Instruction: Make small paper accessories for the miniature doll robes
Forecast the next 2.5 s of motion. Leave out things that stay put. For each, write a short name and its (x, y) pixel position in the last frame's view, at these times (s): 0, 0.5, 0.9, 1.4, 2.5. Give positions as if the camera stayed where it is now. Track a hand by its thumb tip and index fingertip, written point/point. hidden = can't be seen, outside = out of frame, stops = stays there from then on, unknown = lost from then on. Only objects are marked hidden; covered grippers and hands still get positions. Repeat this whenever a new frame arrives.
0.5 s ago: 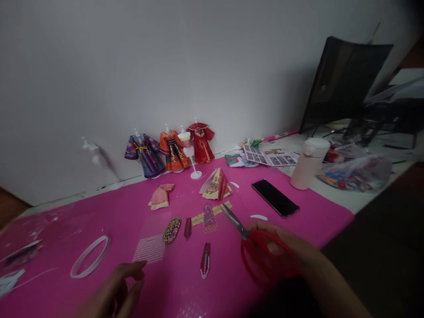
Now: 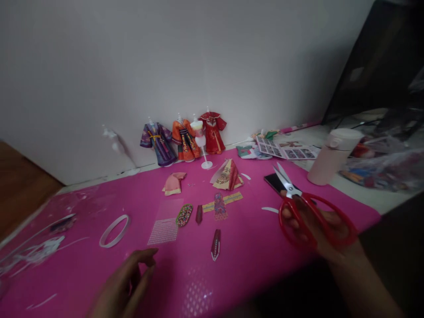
red-handled scissors: (301, 202) (250, 242) (249, 244) (244, 253) (242, 268)
left hand: (154, 269)/(158, 257) (223, 289)/(225, 259) (225, 291)/(226, 262) (198, 273)/(204, 275) (207, 273)/(216, 283)
right hand: (311, 209)/(286, 202) (262, 257)/(242, 242) (261, 251)/(243, 244) (258, 257)/(236, 253) (260, 275)/(232, 275)

